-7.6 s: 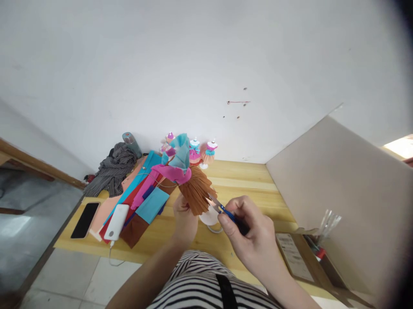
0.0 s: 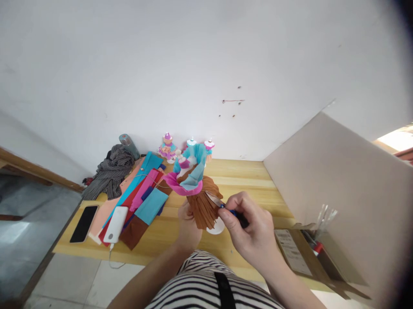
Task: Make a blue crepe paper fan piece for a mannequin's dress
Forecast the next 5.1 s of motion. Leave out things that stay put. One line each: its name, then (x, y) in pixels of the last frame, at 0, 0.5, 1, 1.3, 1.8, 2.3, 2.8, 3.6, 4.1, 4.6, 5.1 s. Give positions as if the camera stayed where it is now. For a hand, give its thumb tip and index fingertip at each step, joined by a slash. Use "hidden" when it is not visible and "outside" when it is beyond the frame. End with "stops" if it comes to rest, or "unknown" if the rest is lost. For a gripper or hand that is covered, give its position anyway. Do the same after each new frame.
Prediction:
small mannequin in brown, teal and pink paper dress: (197, 189) (197, 182) (196, 175) (191, 171) (195, 165) (198, 164) (181, 160) (204, 155) (209, 153) (212, 153) (209, 156)
blue-handled thread snips: (226, 209) (243, 195) (249, 197) (248, 189) (243, 198) (232, 193) (225, 197) (216, 202) (215, 202) stops
right hand: (222, 207)/(230, 218) (243, 201)/(247, 208) (253, 191)/(236, 185) (240, 190)/(242, 193) (224, 193)/(217, 192) (216, 189)/(217, 191) (201, 208)/(198, 206) (205, 199)/(205, 205) (204, 200)/(207, 208) (203, 200)/(205, 208) (204, 201)/(202, 207)

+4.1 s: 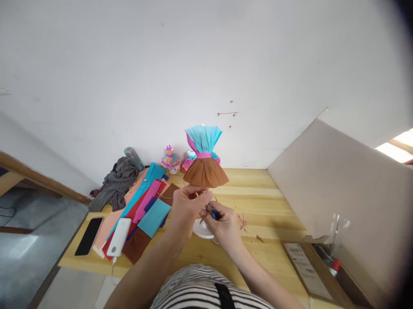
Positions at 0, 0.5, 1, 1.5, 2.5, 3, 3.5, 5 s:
small mannequin in brown, teal and pink paper dress: (205, 164) (207, 164) (205, 167) (207, 169) (205, 165) (192, 169) (196, 169) (195, 176)
blue-handled thread snips: (212, 212) (213, 213) (212, 215) (214, 216) (214, 206) (209, 203) (214, 199) (203, 209)
left hand: (212, 192)/(209, 191) (214, 193)/(208, 196) (199, 181)/(196, 200) (207, 184)/(198, 201) (198, 190)/(196, 197) (200, 187)/(195, 193) (203, 186)/(198, 190) (172, 174)/(185, 181)
right hand: (202, 209)/(205, 218) (201, 209)/(204, 218) (202, 211)/(201, 217) (203, 212)/(201, 217) (203, 204)/(200, 202) (202, 199)/(198, 197) (206, 195)/(201, 194) (193, 209)/(195, 211)

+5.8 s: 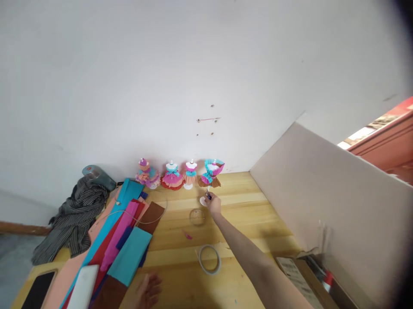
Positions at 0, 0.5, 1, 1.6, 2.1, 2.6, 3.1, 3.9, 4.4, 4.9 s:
small mannequin in brown, teal and pink paper dress: (210, 176) (208, 181) (206, 186) (206, 183) (183, 190) (169, 210) (172, 227) (170, 250) (165, 252) (160, 252)
blue-handled thread snips: (209, 197) (205, 198) (202, 199) (202, 198) (185, 228) (190, 264) (191, 291) (190, 287) (187, 292) (184, 294)
left hand: (146, 272)/(157, 276) (165, 259)/(167, 264) (166, 263)/(166, 265) (167, 256)/(164, 269) (156, 220)/(155, 240) (149, 207)/(171, 207) unknown

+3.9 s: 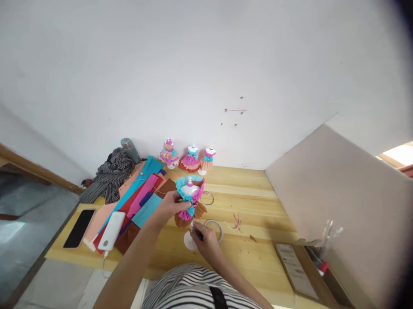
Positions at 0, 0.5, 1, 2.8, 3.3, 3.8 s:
small mannequin in brown, teal and pink paper dress: (190, 201) (189, 200) (186, 199) (215, 172) (206, 172) (205, 171)
blue-handled thread snips: (199, 233) (197, 234) (196, 234) hidden (203, 188) (204, 192)
left hand: (193, 205)/(194, 198) (189, 198)/(189, 197) (184, 194)/(186, 194) (153, 214)/(150, 209) (153, 214)/(151, 210) (155, 216)/(153, 210)
right hand: (192, 231)/(191, 235) (190, 232)/(189, 238) (188, 230)/(187, 237) (204, 184)/(205, 181) (198, 185)/(199, 182) (198, 191)/(199, 188)

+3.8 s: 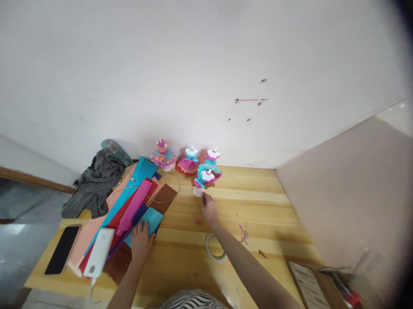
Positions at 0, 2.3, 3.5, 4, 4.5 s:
blue-handled thread snips: (204, 199) (182, 254) (211, 301) hidden hidden
dark blue crepe paper strip: (139, 215) (174, 230) (186, 258) (184, 250) (179, 256)
folded light blue crepe paper: (146, 226) (154, 263) (115, 286) stops
left hand: (149, 231)/(146, 223) (160, 243)/(164, 240) (164, 247)/(167, 248) (140, 237)/(142, 239) (153, 239)/(147, 222)
right hand: (197, 199)/(198, 194) (171, 234)/(172, 241) (192, 275)/(200, 272) (210, 252)/(217, 248) (204, 251)/(208, 242)

